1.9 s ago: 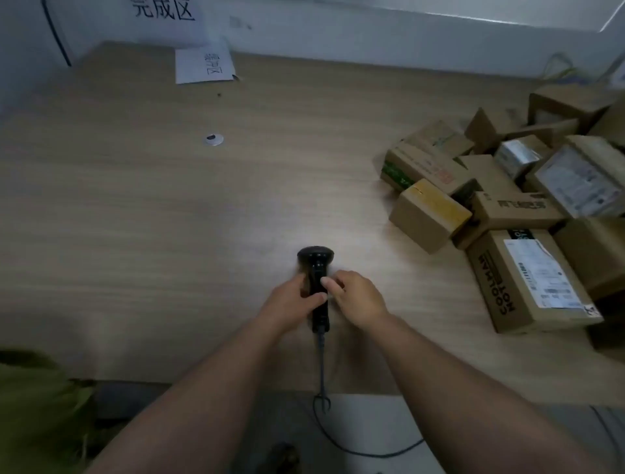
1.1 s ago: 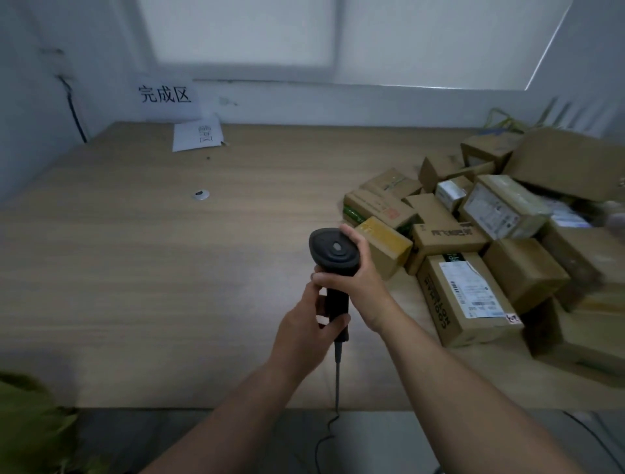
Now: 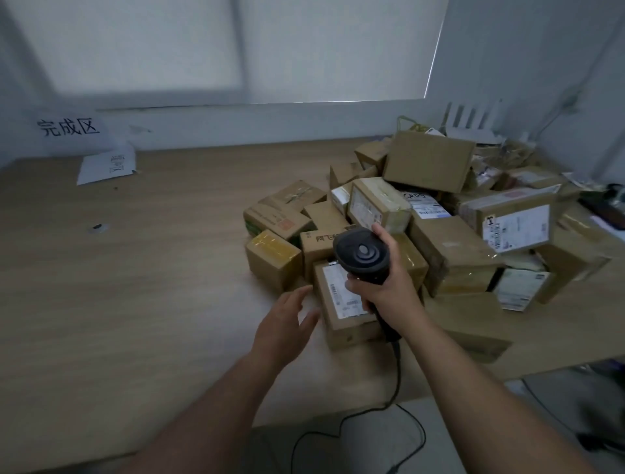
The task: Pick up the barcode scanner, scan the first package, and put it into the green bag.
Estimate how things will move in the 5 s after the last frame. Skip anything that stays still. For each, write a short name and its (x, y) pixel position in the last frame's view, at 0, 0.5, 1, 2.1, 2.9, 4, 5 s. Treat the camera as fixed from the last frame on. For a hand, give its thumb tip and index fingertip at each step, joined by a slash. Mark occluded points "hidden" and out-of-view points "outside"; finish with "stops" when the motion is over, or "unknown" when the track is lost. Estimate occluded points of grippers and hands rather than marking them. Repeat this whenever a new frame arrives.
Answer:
black barcode scanner: (369, 272) (391, 292) (383, 296) (279, 262) (281, 279) (292, 288) outside
cardboard box with black tape and white label: (344, 303) (344, 303) (349, 297) (161, 230) (160, 226) (164, 222) outside
left hand: (319, 304)/(310, 278) (342, 296)/(332, 281) (333, 299)/(327, 295) (179, 279)/(110, 217) (180, 274)/(112, 210) (183, 268)/(118, 205) unknown
right hand: (345, 286)/(371, 225) (376, 309)/(386, 255) (369, 313)/(381, 260) (251, 284)/(264, 211) (259, 314)/(259, 230) (276, 322)/(270, 244) outside

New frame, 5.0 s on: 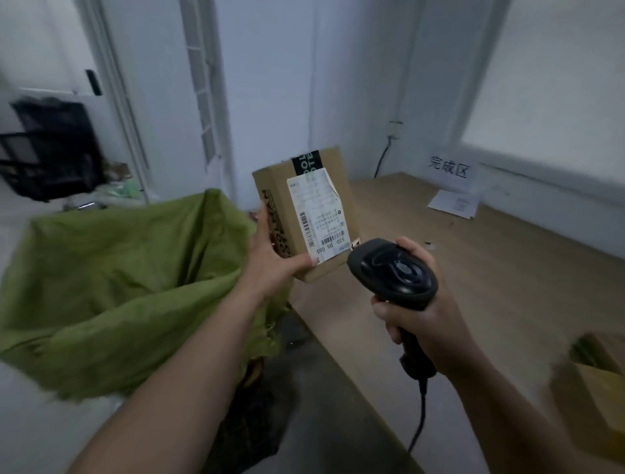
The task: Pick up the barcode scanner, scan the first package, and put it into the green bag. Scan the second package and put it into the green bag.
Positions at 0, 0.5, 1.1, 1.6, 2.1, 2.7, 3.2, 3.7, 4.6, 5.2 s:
black barcode scanner: (400, 291) (273, 260) (376, 287) outside outside outside outside outside outside outside
cardboard box with black tape and white label: (308, 214) (155, 233) hidden hidden hidden hidden hidden hidden hidden hidden
small yellow-taped box: (594, 409) (594, 409) (594, 409) (607, 410) (620, 412) (582, 396) (560, 394) (563, 398) (606, 338) (622, 353)
left hand: (321, 260)/(276, 191) (173, 251)/(117, 217) (298, 281)/(278, 257) (518, 353)/(491, 309) outside (606, 414)/(611, 401) (593, 417)/(564, 360) (576, 411)/(558, 357) (603, 369)/(570, 297) (611, 387)/(578, 306)
right hand: (375, 315)/(393, 242) (251, 284)/(262, 222) (356, 306)/(374, 245) (610, 418)/outside outside outside outside outside outside outside

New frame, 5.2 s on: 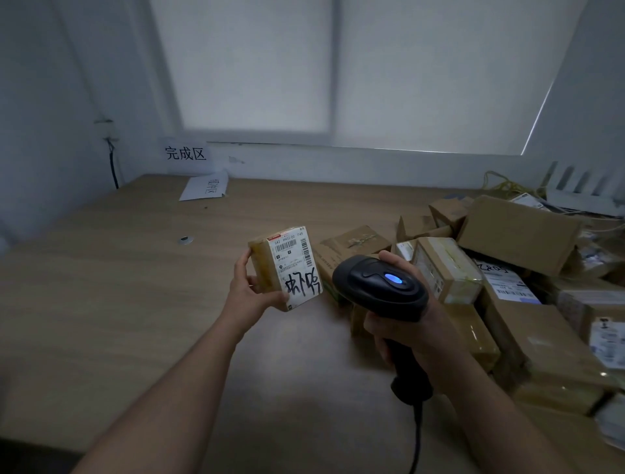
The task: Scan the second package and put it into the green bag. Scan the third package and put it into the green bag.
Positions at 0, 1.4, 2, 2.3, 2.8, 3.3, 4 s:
black barcode scanner: (389, 307) outside outside outside (38, 312) (306, 276) (404, 239)
small yellow-taped box: (286, 269) outside outside outside outside hidden hidden
left hand: (287, 299)/(252, 249) outside outside outside outside (247, 300)/(215, 273) (356, 268)/(340, 243)
right hand: (359, 338)/(371, 259) outside outside outside (10, 349)/(23, 264) (290, 300)/(295, 236) (386, 253)/(405, 207)

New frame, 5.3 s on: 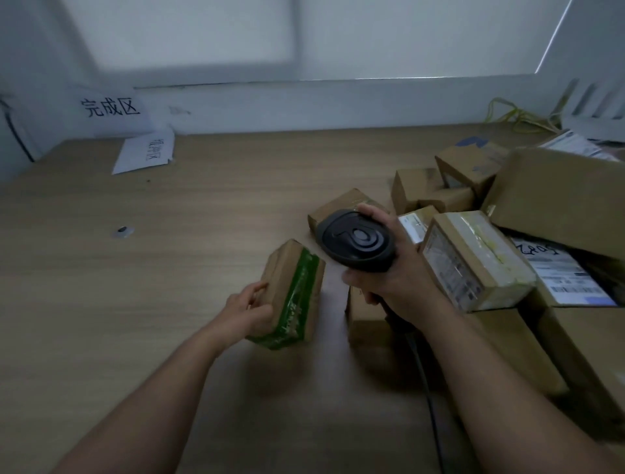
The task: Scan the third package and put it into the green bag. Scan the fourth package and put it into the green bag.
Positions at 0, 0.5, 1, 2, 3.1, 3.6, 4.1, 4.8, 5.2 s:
black barcode scanner: (364, 254) (365, 312) (302, 376) outside outside hidden hidden hidden outside
cardboard box with green tape: (288, 294) (258, 316) (185, 347) (147, 336) (79, 348) outside hidden outside outside
left hand: (278, 308)/(270, 280) (276, 323)/(236, 291) (201, 399)/(145, 328) (148, 405)/(97, 326) (97, 429)/outside unknown
right hand: (344, 276)/(358, 210) (341, 340)/(352, 256) (278, 413)/(281, 308) outside/(186, 411) outside/(134, 393) unknown

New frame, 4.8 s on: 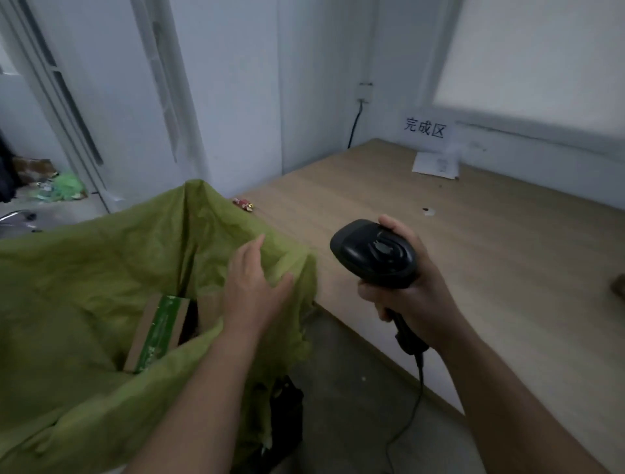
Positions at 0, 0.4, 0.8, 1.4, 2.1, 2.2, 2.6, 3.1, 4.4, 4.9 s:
black barcode scanner: (381, 270) outside outside outside outside outside outside outside outside outside
left hand: (288, 270)/(258, 235) (486, 344)/(450, 295) outside outside outside outside outside outside outside outside
right hand: (362, 294)/(378, 222) outside outside outside outside outside outside outside outside outside

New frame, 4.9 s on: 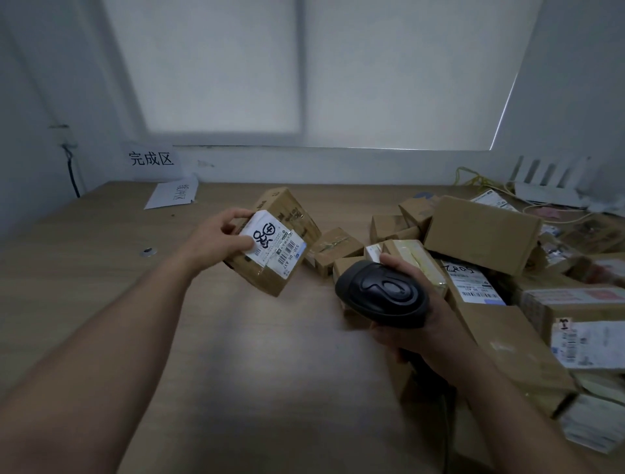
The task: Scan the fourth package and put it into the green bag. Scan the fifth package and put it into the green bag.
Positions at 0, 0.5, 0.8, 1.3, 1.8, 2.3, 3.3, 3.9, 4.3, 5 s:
black barcode scanner: (389, 308) (390, 324) (396, 335) (419, 363) (440, 396) (390, 395) outside outside outside (332, 308)
cardboard box with black Chinese print and marked label: (273, 241) (272, 254) (272, 261) (268, 280) (270, 303) (233, 315) outside outside hidden hidden
left hand: (252, 247)/(257, 217) (253, 254)/(261, 226) (254, 260)/(263, 232) (253, 281)/(262, 248) (254, 302)/(260, 270) (220, 315)/(222, 277) outside unknown
right hand: (372, 340)/(378, 260) (375, 360)/(379, 278) (380, 375)/(381, 283) (399, 402)/(406, 308) (420, 436)/(427, 345) (372, 432)/(372, 342) outside outside outside (316, 331)/(326, 262)

